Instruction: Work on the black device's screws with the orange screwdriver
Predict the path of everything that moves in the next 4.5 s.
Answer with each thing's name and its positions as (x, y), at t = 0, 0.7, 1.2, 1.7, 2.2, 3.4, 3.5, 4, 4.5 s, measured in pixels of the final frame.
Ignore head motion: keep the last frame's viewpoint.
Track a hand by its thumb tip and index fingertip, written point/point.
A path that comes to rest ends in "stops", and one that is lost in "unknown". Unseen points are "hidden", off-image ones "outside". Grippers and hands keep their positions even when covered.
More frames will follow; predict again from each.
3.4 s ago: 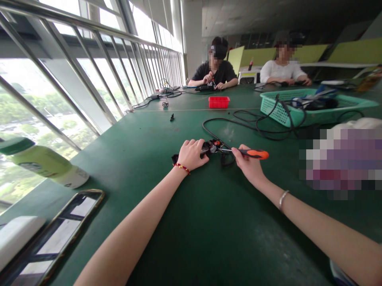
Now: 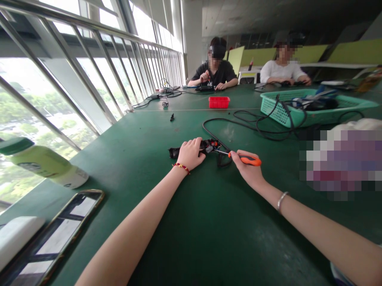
right hand: (231, 153)/(240, 165) (228, 159)/(237, 165) (228, 158)/(236, 166) (228, 157)/(236, 164) (227, 157)/(236, 163) (226, 157)/(233, 160) (226, 157)/(233, 162) (227, 156)/(235, 156) (225, 160)/(227, 159)

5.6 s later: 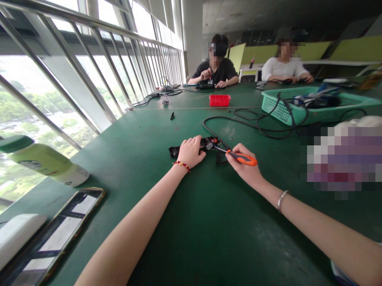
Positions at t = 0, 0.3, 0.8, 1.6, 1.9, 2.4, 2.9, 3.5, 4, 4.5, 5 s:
orange and black screwdriver: (238, 156) (238, 157) (236, 157) (238, 157) (235, 158) (239, 161) (238, 160) (235, 163) (235, 164) (233, 166) (236, 164)
left hand: (201, 151)/(202, 140) (201, 151)/(202, 140) (202, 151)/(202, 140) (202, 151)/(202, 140) (202, 151)/(202, 140) (202, 151)/(202, 140) (202, 151)/(202, 140) (212, 154)/(203, 140) (211, 150)/(202, 141) stops
right hand: (227, 156)/(235, 160) (227, 155)/(235, 161) (226, 157)/(233, 161) (226, 155)/(238, 162) (225, 157)/(233, 161) (226, 157)/(235, 164) (225, 158)/(234, 164) (222, 162)/(232, 166) stops

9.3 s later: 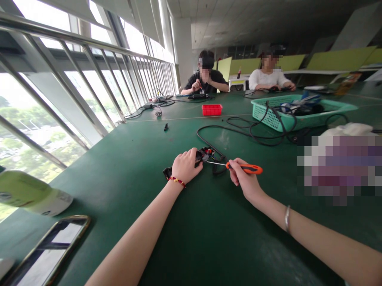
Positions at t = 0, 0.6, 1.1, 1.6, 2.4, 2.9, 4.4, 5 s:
orange and black screwdriver: (239, 167) (240, 166) (238, 168) (238, 162) (234, 161) (227, 160) (230, 161) (227, 169)
right hand: (230, 160)/(232, 171) (230, 160)/(232, 171) (228, 162)/(233, 175) (227, 163)/(234, 161) (235, 156)/(237, 157) (236, 153)/(232, 158) (236, 159)/(237, 160) (227, 173)/(227, 162)

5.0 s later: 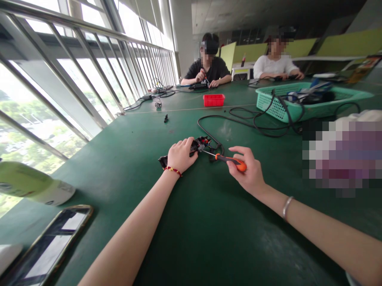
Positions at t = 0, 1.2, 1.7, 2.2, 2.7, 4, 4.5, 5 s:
orange and black screwdriver: (229, 160) (225, 161) (225, 164) (223, 168) (223, 168) (225, 173) (223, 171) (222, 169)
right hand: (228, 164)/(229, 153) (225, 168)/(225, 156) (227, 171)/(223, 164) (225, 176)/(222, 165) (224, 177)/(221, 167) (222, 180)/(220, 179) (221, 178)/(218, 177) (221, 178)/(217, 168)

